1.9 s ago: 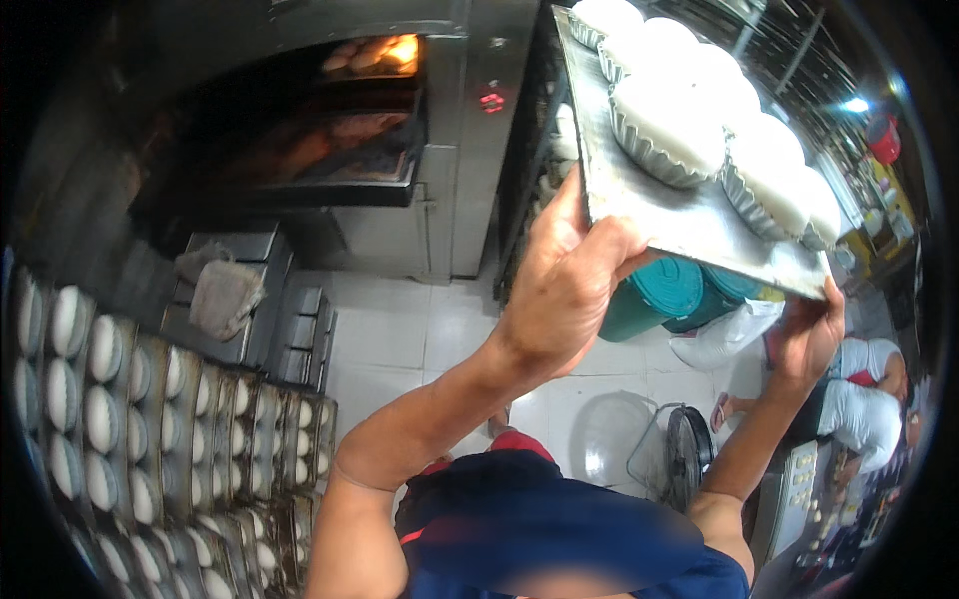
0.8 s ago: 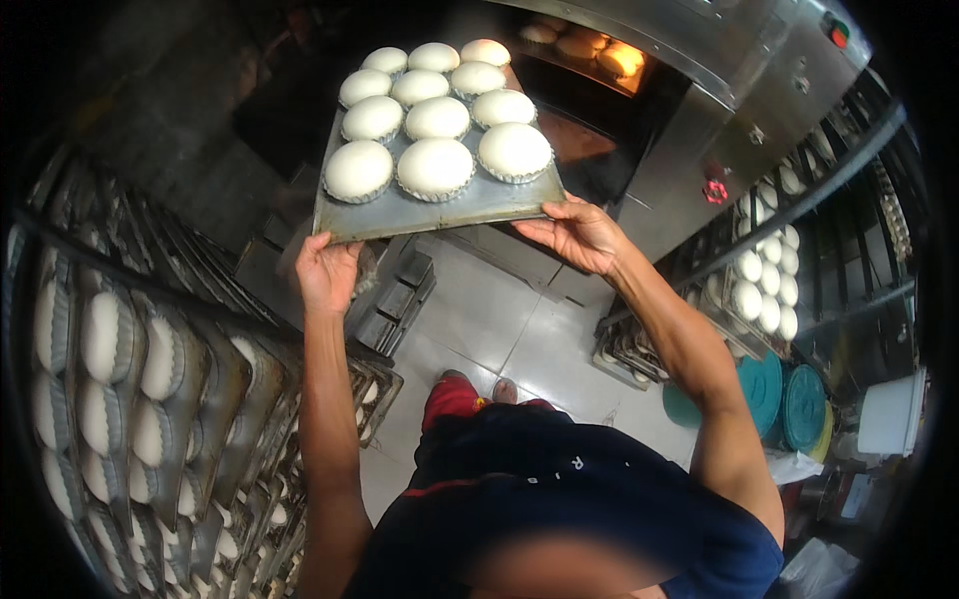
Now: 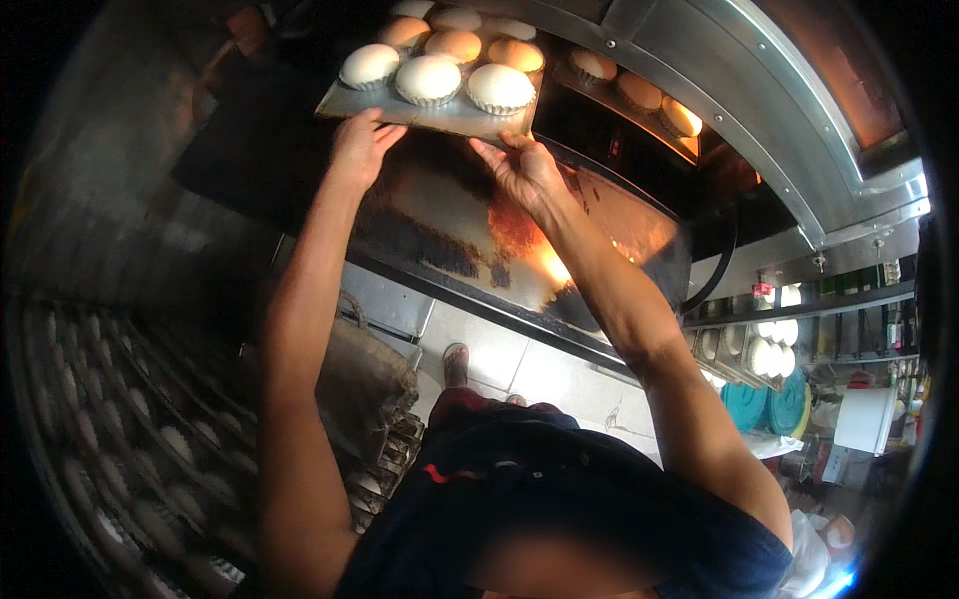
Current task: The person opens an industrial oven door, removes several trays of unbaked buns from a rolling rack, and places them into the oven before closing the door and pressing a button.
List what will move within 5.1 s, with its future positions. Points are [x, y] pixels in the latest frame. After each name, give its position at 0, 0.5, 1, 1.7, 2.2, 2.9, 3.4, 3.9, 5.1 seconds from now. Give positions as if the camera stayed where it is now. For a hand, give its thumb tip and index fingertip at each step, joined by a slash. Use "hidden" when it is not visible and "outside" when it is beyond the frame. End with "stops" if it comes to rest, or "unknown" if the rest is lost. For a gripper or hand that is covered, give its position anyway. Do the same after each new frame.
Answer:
metal tray of buns in fluted tins: [447, 63] [452, 35] [479, 29] hidden hidden [523, 35] stops
metal tray of buns in fluted tins: hidden hidden hidden hidden hidden hidden hidden outside [313, 176]
left hand: [379, 108]/[381, 105] [415, 75]/[414, 62] [446, 46]/[446, 42] [621, 193]/[620, 178] unknown
right hand: [506, 132]/[498, 123] [498, 92]/[494, 81] [547, 115]/[537, 111] [832, 338]/[824, 315] unknown

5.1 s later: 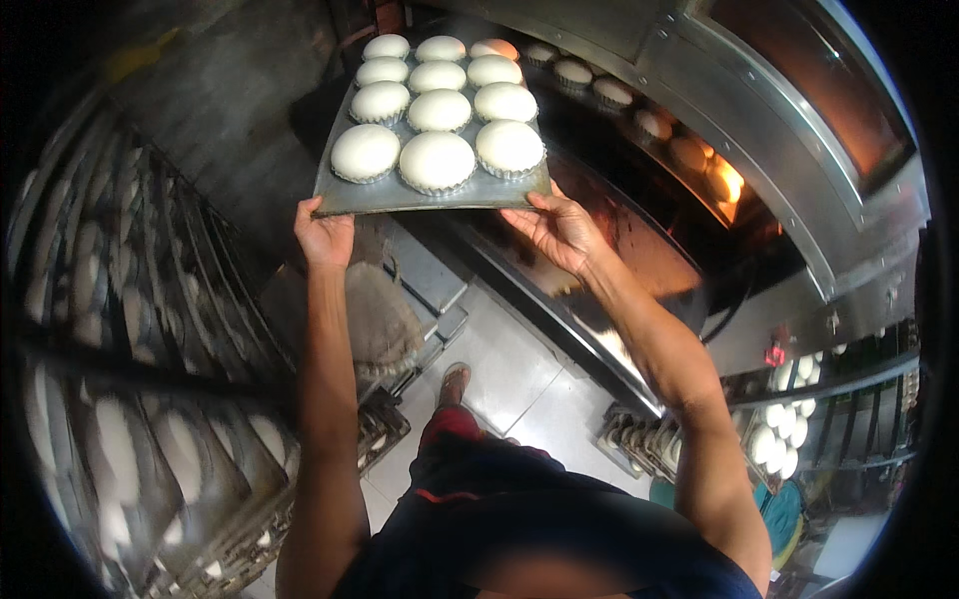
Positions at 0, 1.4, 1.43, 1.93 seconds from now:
metal tray of buns in fluted tins: [437, 123] [437, 53] [441, 50] [499, 51]
left hand: [313, 197]/[324, 182] [395, 54]/[407, 79] [400, 50]/[411, 74] [465, 40]/[466, 43]
right hand: [531, 194]/[523, 169] [456, 97]/[464, 98] [460, 97]/[467, 99] [562, 176]/[561, 165]

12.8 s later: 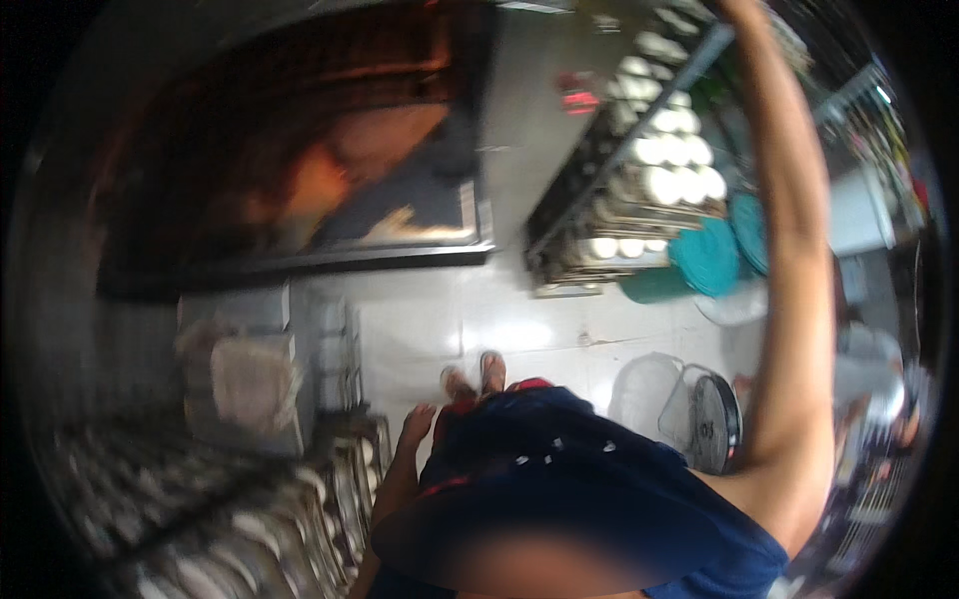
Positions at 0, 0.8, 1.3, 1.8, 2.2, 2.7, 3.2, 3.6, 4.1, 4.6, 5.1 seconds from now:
metal tray of eleven buns: hidden hidden hidden hidden hidden hidden hidden hidden [735, 514] [562, 454] [409, 227]
left hand: [433, 407]/[430, 409] [584, 307]/[576, 300] [850, 56]/[816, 20] unknown

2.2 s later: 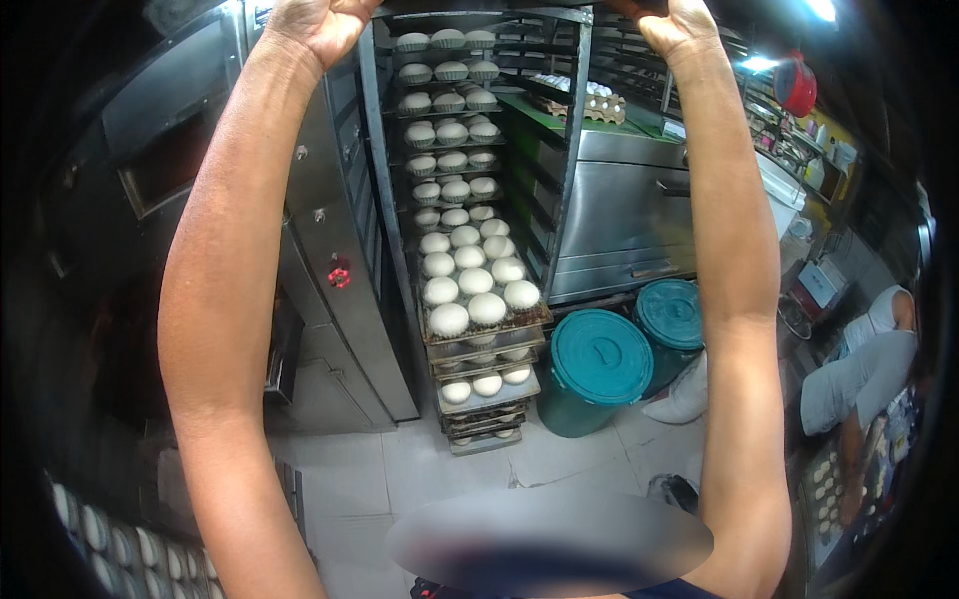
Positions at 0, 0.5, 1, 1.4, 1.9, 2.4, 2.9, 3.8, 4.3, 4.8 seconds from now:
metal tray of eleven buns: [494, 3] outside outside [461, 267] [351, 435] [258, 429] [227, 350] [263, 295] [272, 288] [276, 281]

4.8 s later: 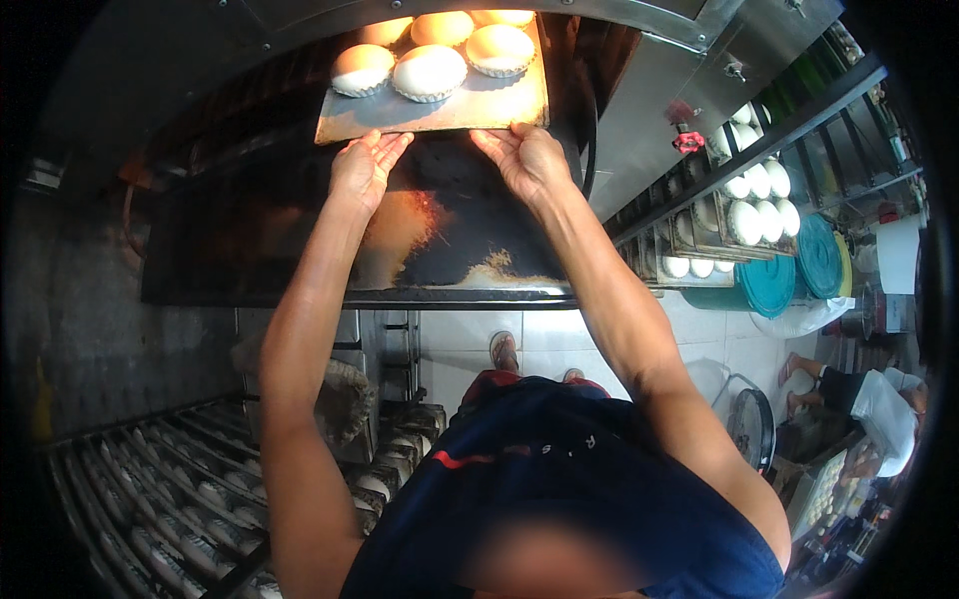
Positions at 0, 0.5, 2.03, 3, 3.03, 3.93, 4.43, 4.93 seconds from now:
metal tray of eleven buns: [437, 52] [444, 43] [340, 29] stops
dark worn tray of twelve buns: [757, 195] [757, 195] [742, 167] [730, 178] [732, 178] [701, 167] [645, 118] [602, 71]
left hand: [375, 131]/[385, 128] [384, 109]/[394, 105] [690, 328]/[683, 313] [699, 206]/[698, 208] [699, 206]/[698, 208] [719, 208]/[707, 208] [648, 130]/[626, 131] [566, 61]/[567, 65]
right hand: [516, 122]/[494, 116] [513, 103]/[497, 97] [810, 240]/[810, 237] [789, 242]/[780, 244] [790, 242]/[781, 244] [771, 215]/[761, 224] [721, 163]/[712, 167] [680, 114]/[675, 104]

